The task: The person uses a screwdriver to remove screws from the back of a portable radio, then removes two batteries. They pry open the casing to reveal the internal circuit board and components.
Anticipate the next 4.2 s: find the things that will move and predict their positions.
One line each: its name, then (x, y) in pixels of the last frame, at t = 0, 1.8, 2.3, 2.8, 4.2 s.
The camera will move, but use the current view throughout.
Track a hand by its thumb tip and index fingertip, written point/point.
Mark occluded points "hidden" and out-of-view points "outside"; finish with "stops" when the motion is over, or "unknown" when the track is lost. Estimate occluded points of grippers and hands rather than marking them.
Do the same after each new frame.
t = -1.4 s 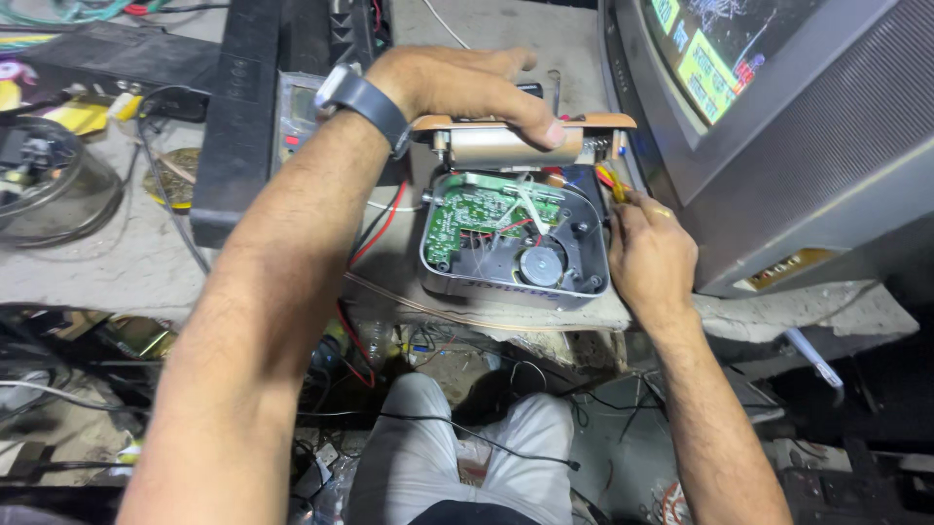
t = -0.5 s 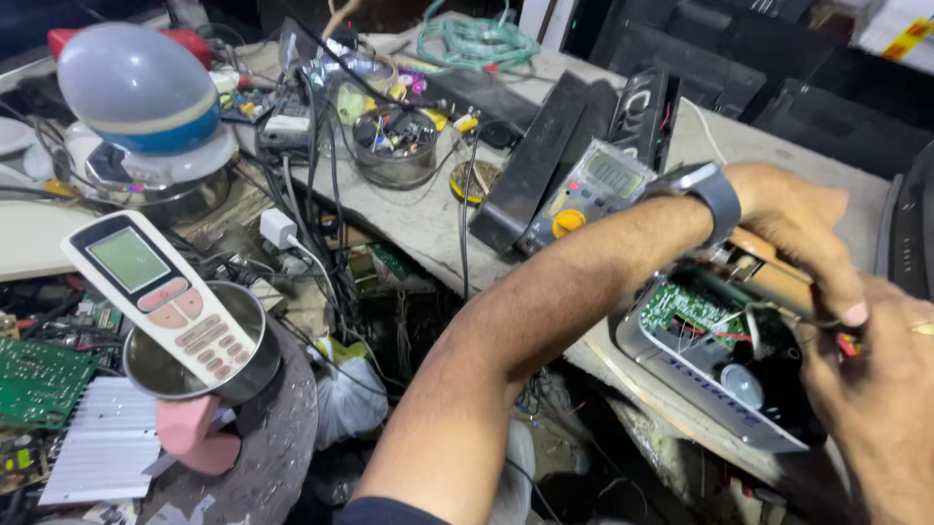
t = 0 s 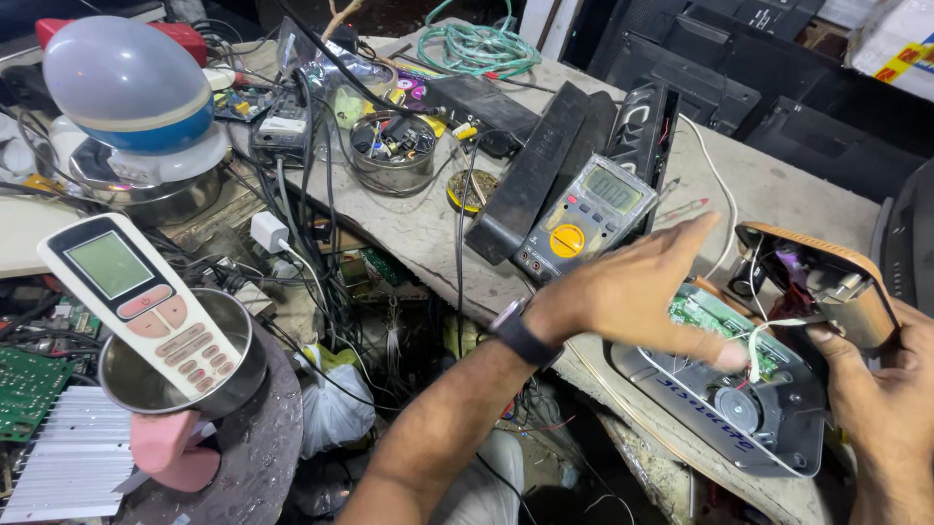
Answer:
tan radio back cover with battery compartment: (817, 284) (766, 251) hidden hidden (747, 264)
open radio body with green circuit board and speaker: (722, 379) (720, 334) (703, 324) (730, 347) (732, 355)
left hand: (725, 360)/(698, 213) (683, 401)/(687, 286) (670, 382)/(691, 292) (687, 417)/(691, 290) (669, 428)/(671, 272)
right hand: (818, 329)/(854, 307) (766, 273)/(754, 270) unknown

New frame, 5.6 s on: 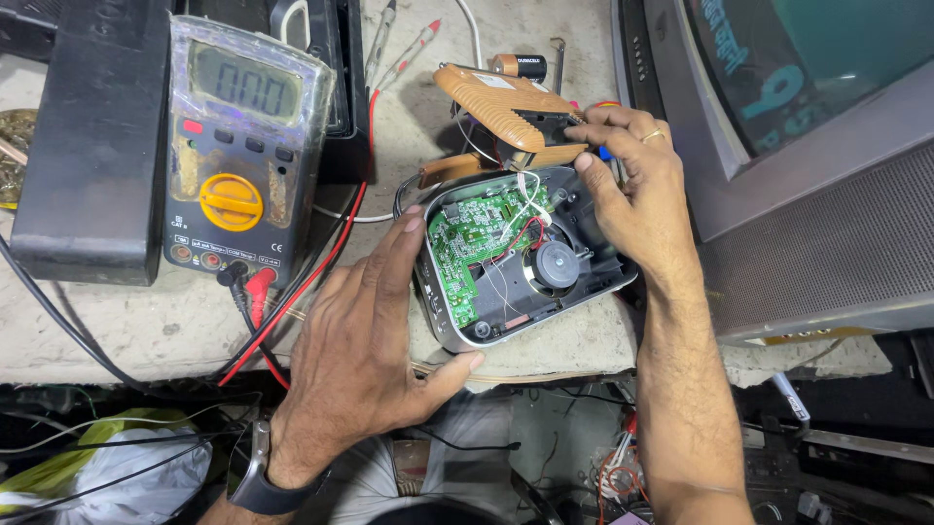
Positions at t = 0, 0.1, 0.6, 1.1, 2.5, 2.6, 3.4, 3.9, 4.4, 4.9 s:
tan radio back cover with battery compartment: (511, 117) (510, 116) (515, 118) (526, 119) (599, 77) (607, 74) (525, 98) (515, 102) (519, 79) (524, 87)
open radio body with green circuit board and speaker: (525, 257) (524, 256) (518, 251) (513, 234) (517, 234) (515, 238) (515, 246) stops
left hand: (472, 361)/(404, 217) (473, 361)/(401, 214) (460, 343)/(410, 211) (439, 314)/(445, 248) (439, 328)/(413, 245) (443, 335)/(402, 245) (452, 208)/(411, 108) (442, 42)/(450, 36) (408, 10)/(437, 9) (415, 7)/(440, 19)
right hand: (580, 165)/(574, 133) (578, 164)/(572, 135) (585, 154)/(587, 138) (595, 145)/(593, 134) (670, 100)/(650, 99) (673, 100)/(650, 98) (591, 46)/(581, 70) (560, 49)/(558, 51) (629, 21)/(575, 60) (695, 8)/(578, 62)

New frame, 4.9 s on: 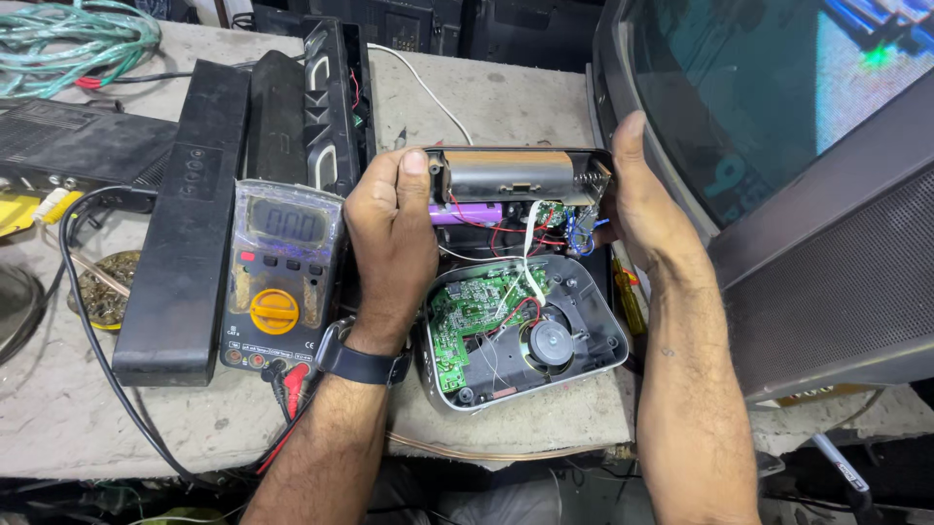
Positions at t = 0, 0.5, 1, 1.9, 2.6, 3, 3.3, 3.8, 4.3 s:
tan radio back cover with battery compartment: (514, 197) (505, 205) (511, 204) (501, 212) stops
open radio body with green circuit board and speaker: (524, 331) (524, 331) (524, 331) (524, 331) (517, 343) (507, 347) (511, 344) (520, 334) (519, 331)
left hand: (414, 155)/(436, 157) (415, 167)/(445, 186) (411, 168)/(457, 178) (398, 175)/(447, 185) (393, 252)/(390, 214) (457, 443)/(379, 383) (456, 442)/(385, 392) (475, 441)/(346, 376) (463, 425)/(340, 363)
right hand: (648, 124)/(563, 166) (595, 138)/(553, 179) (592, 143)/(562, 174) (615, 249)/(601, 237) (626, 348)/(614, 327) (624, 351)/(614, 329) (628, 350)/(617, 327) stops

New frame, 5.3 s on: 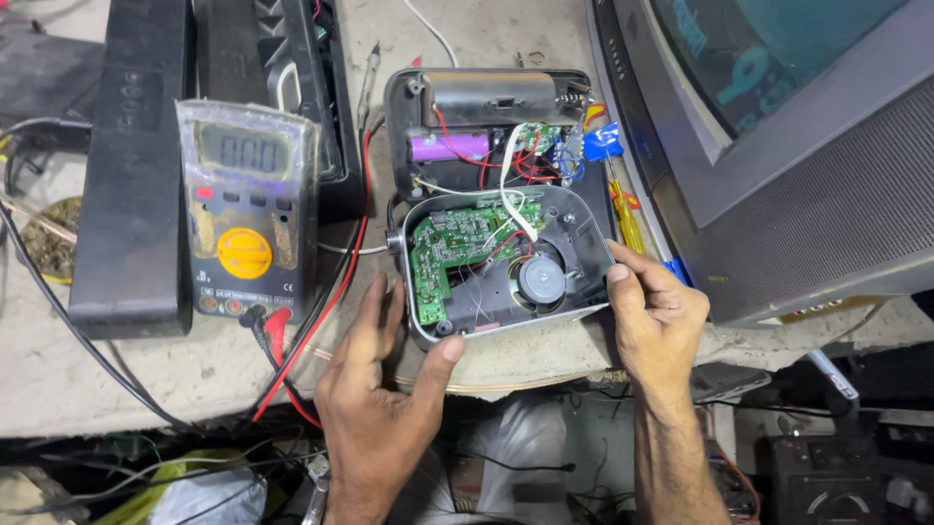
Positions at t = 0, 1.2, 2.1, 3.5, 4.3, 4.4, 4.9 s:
left hand: (453, 342)/(372, 277) (450, 327)/(377, 283) (455, 337)/(347, 277) (448, 340)/(346, 279) (448, 342)/(340, 273) (448, 342)/(345, 275) (443, 347)/(344, 285)

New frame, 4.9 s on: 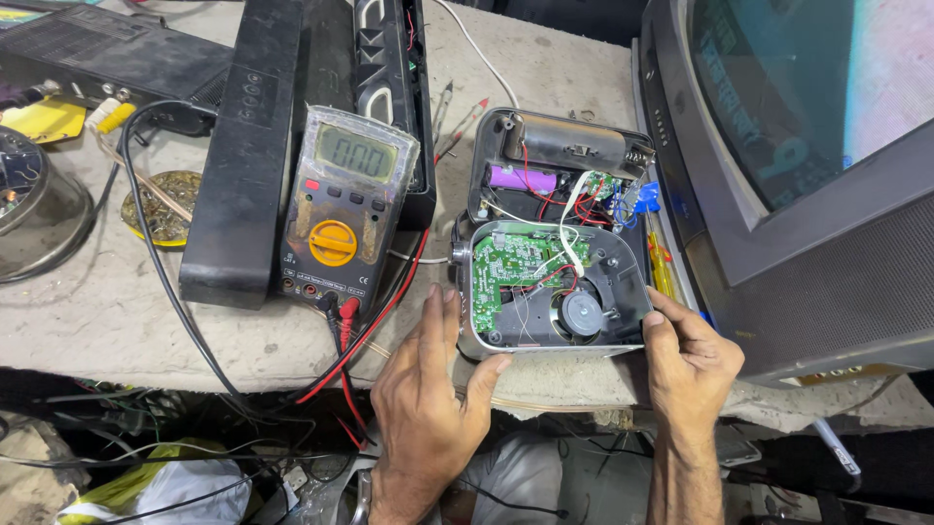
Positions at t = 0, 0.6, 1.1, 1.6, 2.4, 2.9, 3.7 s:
left hand: (502, 360)/(427, 289) (500, 361)/(417, 264) (501, 357)/(423, 275) (476, 271)/(435, 204) (500, 231)/(480, 182) (482, 227)/(484, 180) (565, 272)/(524, 262)

